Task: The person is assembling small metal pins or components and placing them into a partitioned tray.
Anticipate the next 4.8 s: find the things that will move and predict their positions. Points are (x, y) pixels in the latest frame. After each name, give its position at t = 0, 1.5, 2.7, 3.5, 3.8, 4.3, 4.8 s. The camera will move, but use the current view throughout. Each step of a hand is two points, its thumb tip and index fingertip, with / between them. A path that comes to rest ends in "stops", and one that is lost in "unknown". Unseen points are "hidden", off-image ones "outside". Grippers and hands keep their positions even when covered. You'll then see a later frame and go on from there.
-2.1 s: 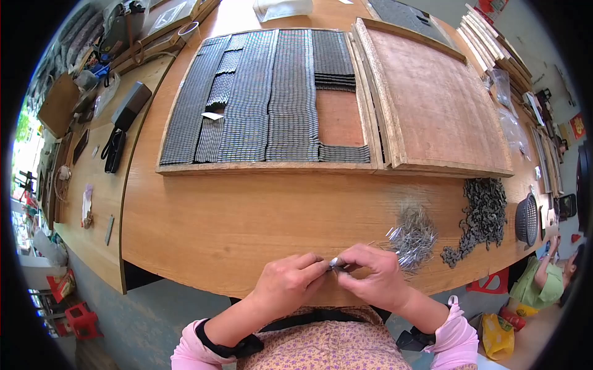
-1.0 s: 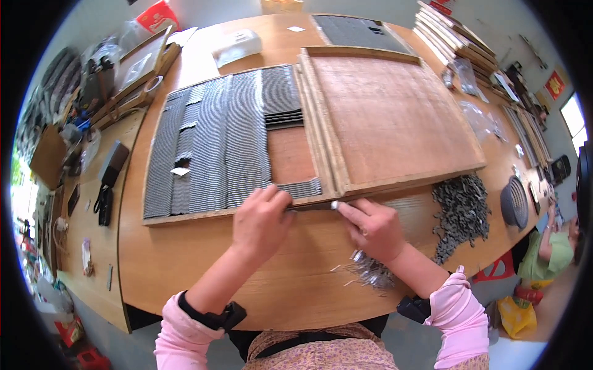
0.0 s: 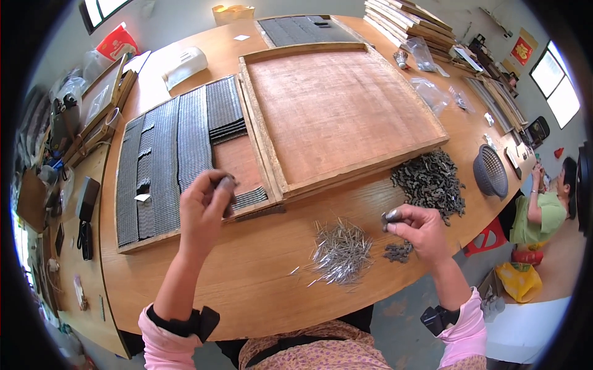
dark metal link strip: (225, 191) (272, 297) (271, 291) (274, 290) (272, 228) (266, 213) (266, 213)
left hand: (230, 185)/(234, 181) (287, 295)/(288, 289) (274, 297)/(274, 286) (277, 292)/(277, 280) (261, 232)/(261, 223) (252, 209)/(255, 182) (259, 193)/(260, 186)
right hand: (388, 228)/(386, 218) (304, 301)/(300, 287) (283, 286)/(283, 276) (292, 295)/(281, 288) (290, 231)/(284, 222) (304, 244)/(299, 237) (390, 201)/(387, 192)

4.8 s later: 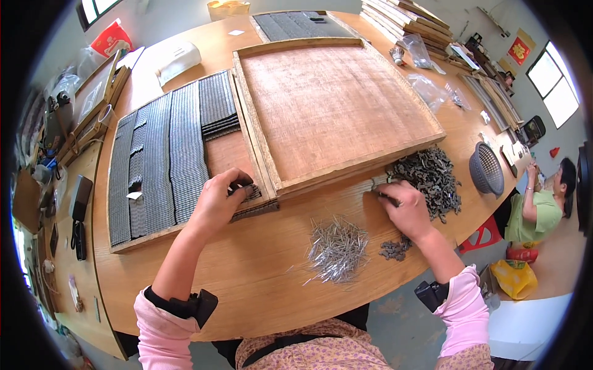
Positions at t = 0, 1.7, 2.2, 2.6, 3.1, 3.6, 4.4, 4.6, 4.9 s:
dark metal link strip: (239, 186) (263, 309) (273, 305) (270, 308) (256, 215) stops
dark metal link strip: hidden hidden hidden hidden hidden (242, 195) (248, 242) (271, 296) (273, 312)
left hand: (249, 191)/(250, 184) (273, 307)/(273, 300) (277, 308)/(276, 300) (275, 310)/(275, 299) (243, 226)/(243, 221) (243, 198)/(245, 184) (255, 241)/(256, 230) (283, 297)/(283, 284) (284, 314)/(283, 305)
right hand: (383, 199)/(380, 190) (318, 327)/(310, 314) (286, 301)/(284, 295) (287, 308)/(278, 304) (284, 217)/(276, 209) (314, 224)/(312, 216) (325, 266)/(320, 247) (299, 293)/(290, 278) (299, 309)/(289, 305)

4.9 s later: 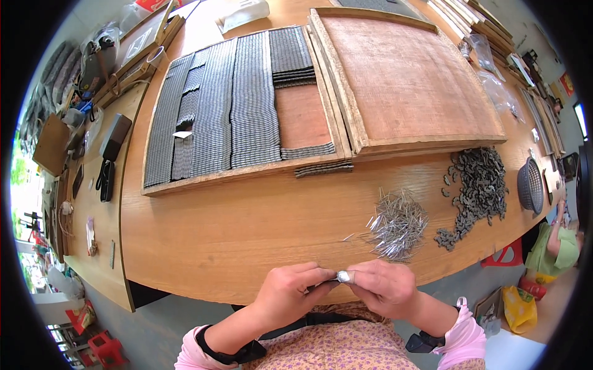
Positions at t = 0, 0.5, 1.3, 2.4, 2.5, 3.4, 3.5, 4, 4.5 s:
dark metal link strip: (322, 281) (308, 280) (304, 274) (305, 272) (305, 272) (323, 176) (330, 178) (335, 184) (330, 178)
left hand: (332, 286)/(334, 275) (321, 282)/(322, 274) (312, 272)/(313, 264) (318, 277)/(318, 269) (317, 278)/(317, 270) (302, 178)/(301, 166) (308, 169)/(308, 151) (316, 194)/(317, 178) (312, 189)/(311, 181)
right hand: (350, 282)/(346, 275) (362, 267)/(363, 252) (349, 308)/(348, 289) (333, 274)/(315, 263) (331, 275)/(314, 266) (355, 184)/(352, 173) (363, 190)/(362, 180) (364, 199)/(362, 187) (352, 181)/(351, 167)

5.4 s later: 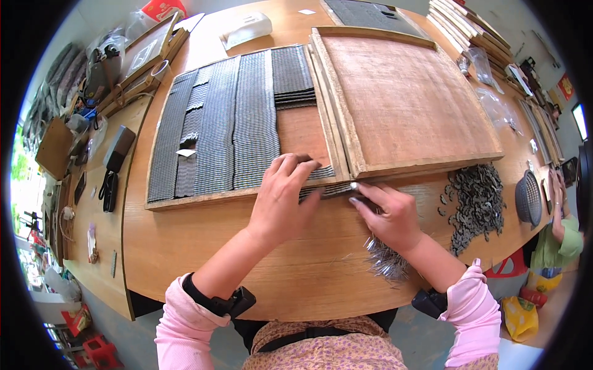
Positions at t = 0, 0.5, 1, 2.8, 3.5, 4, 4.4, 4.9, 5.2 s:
dark metal link strip: hidden (300, 158) (314, 286) (295, 283) (301, 286) (320, 242) (322, 198) stops
dark metal link strip: hidden hidden hidden hidden hidden hidden hidden (303, 160) (320, 245)
left hand: (314, 189)/(314, 166) (309, 163)/(305, 158) (326, 289)/(325, 282) (298, 289)/(299, 281) (302, 293)/(302, 283) (305, 253)/(308, 241) (302, 201)/(303, 187) (315, 163)/(311, 162) (329, 248)/(335, 235)
right hand: (358, 203)/(359, 188) (445, 215)/(446, 207) (367, 280)/(371, 268) (311, 285)/(302, 271) (309, 290)/(300, 280) (342, 253)/(340, 246) (361, 206)/(357, 196) (444, 201)/(444, 191) (410, 230)/(411, 221)

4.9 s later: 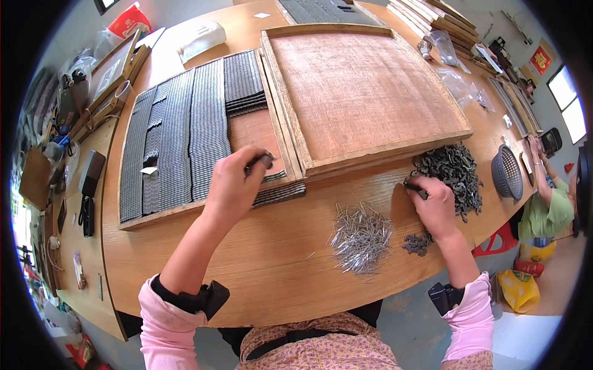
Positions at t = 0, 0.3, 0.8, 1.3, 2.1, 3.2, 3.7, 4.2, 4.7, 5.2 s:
dark metal link strip: (258, 163) (280, 246) (292, 286) (274, 287) (284, 281) (289, 211) (283, 201) stops
dark metal link strip: hidden hidden hidden hidden hidden hidden (279, 172) (260, 222) (303, 281) (297, 290)
left hand: (272, 164)/(270, 164) (294, 247)/(298, 234) (305, 285)/(306, 274) (281, 284)/(280, 276) (285, 285)/(284, 276) (269, 223)/(268, 214) (286, 176)/(285, 168) (276, 218)/(278, 207) (321, 280)/(323, 271) (312, 292)/(313, 285)
right hand: (415, 188)/(414, 177) (379, 222)/(379, 212) (320, 284)/(320, 273) (320, 319)/(315, 297) (295, 277)/(294, 270) (313, 212)/(307, 203) (346, 251)/(341, 243) (421, 192)/(424, 179) (360, 263)/(358, 240) (329, 280)/(324, 256)

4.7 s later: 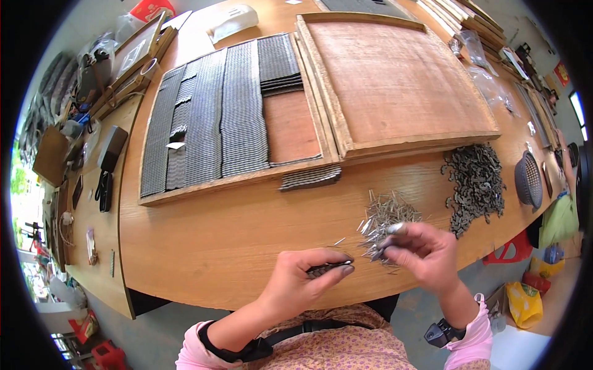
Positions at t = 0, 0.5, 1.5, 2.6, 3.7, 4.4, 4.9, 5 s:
dark metal link strip: (329, 268) (323, 277) (293, 274) (309, 273) (311, 188) stops
dark metal link strip: hidden hidden hidden hidden (302, 159) (321, 267) (319, 277) (319, 279)
left hand: (347, 269)/(349, 259) (335, 281)/(337, 274) (302, 273)/(301, 266) (306, 276)/(308, 266) (309, 164)/(311, 154) (325, 266)/(332, 255) (329, 278)/(334, 274) (327, 279)/(332, 275)
right hand: (388, 254)/(388, 230) (354, 269)/(351, 244) (329, 295)/(329, 270) (318, 277)/(306, 268) (430, 199)/(429, 188) (382, 255)/(378, 244) (341, 282)/(341, 273) (339, 286)/(340, 275)

